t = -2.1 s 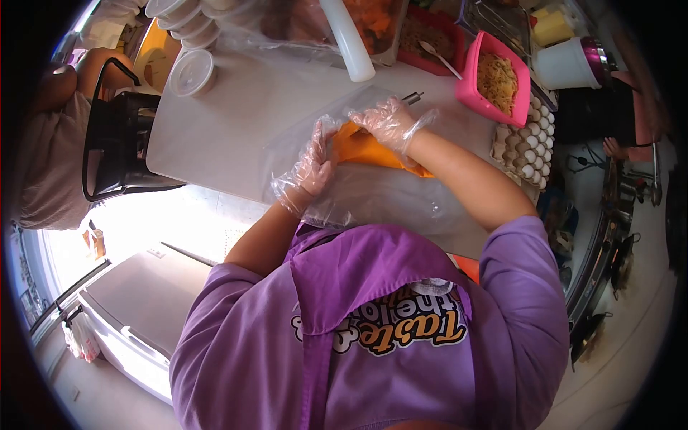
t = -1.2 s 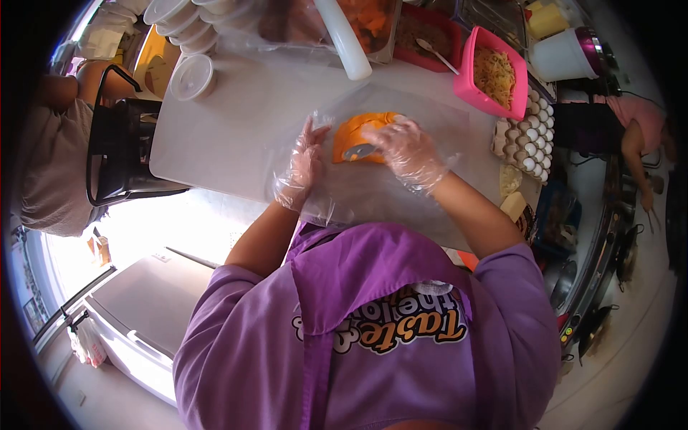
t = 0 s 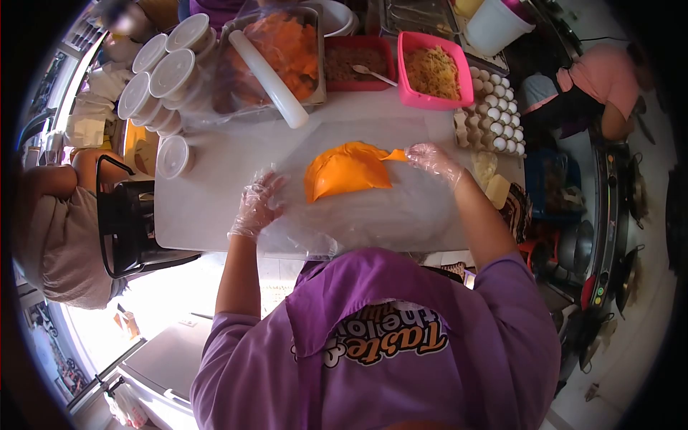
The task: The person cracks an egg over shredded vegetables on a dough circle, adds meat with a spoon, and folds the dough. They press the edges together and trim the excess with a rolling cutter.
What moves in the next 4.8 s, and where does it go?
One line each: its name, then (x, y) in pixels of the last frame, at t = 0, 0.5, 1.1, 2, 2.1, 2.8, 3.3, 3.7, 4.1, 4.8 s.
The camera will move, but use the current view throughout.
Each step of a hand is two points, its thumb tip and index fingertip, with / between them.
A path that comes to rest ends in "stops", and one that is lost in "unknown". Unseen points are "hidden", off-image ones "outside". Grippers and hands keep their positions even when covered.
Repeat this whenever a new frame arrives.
orange dough trimming strip: (391, 155) (338, 127) (269, 196) (293, 230) (295, 229) (299, 226) (252, 124) (249, 53) (250, 70) (250, 70)
left hand: (279, 202)/(279, 175) (267, 187)/(276, 172) (251, 193)/(280, 179) (280, 213)/(297, 210) (280, 212)/(298, 209) (283, 199)/(308, 194) (240, 81)/(249, 103) (266, 53)/(247, 42) (335, 217)/(332, 195) (278, 193)/(275, 172)
right hand: (404, 154)/(402, 155) (359, 116)/(353, 119) (279, 189)/(279, 194) (337, 155)/(341, 146) (327, 153)/(332, 146) (308, 223)/(304, 218) (408, 185)/(405, 175) (421, 205)/(419, 198) (406, 197)/(409, 173) (411, 205)/(411, 188)

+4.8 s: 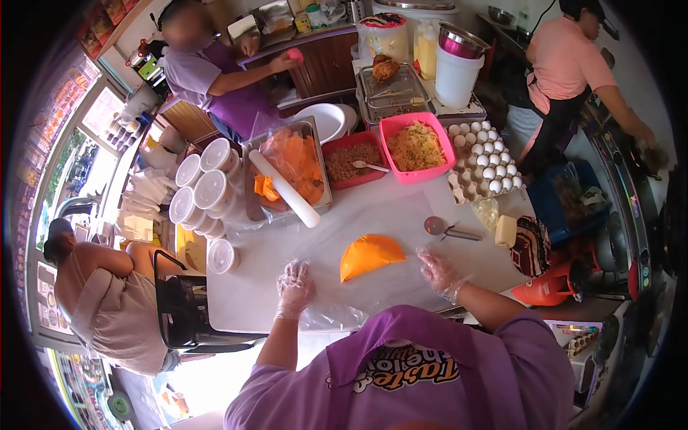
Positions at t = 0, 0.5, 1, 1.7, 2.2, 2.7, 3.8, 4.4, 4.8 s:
clear plastic cover sheet: (281, 174) (281, 174) (282, 184) (279, 190) (286, 201) (287, 215) (281, 231) stops
left hand: (311, 280)/(306, 264) (305, 267)/(298, 249) (256, 228)/(268, 226) (250, 234)/(261, 237) (262, 240)/(275, 246) (260, 257)/(272, 262) (257, 271)/(266, 274) (335, 283)/(322, 269) (325, 274)/(317, 259)

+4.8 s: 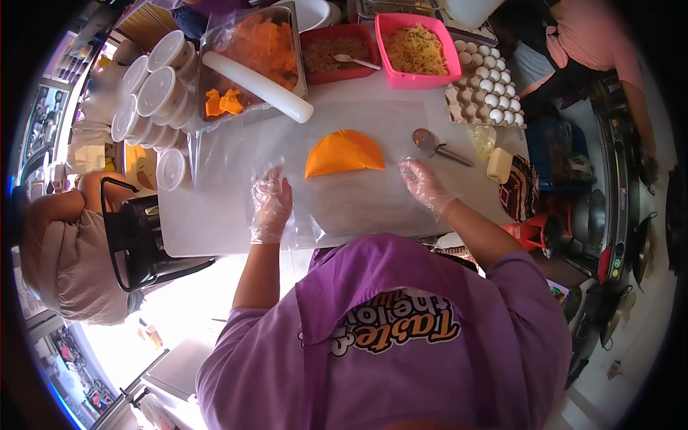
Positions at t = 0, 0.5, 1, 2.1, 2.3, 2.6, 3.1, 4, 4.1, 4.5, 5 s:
left hand: (291, 183)/(282, 165) (310, 180)/(307, 165) (308, 169)/(308, 165) (310, 152)/(294, 144) (311, 152)/(295, 143) (313, 150)/(298, 142) (321, 139)/(308, 132) (336, 132)/(314, 123) (336, 133)/(314, 122) (324, 124)/(318, 122) (331, 151)/(330, 134)
right hand: (402, 176)/(400, 163) (384, 170)/(379, 159) (380, 165)/(380, 159) (375, 146)/(387, 131) (376, 148)/(384, 130) (376, 144)/(382, 126) (368, 137)/(367, 118) (345, 129)/(339, 108) (344, 132)/(335, 111) (334, 131)/(330, 102) (356, 116)/(350, 101)

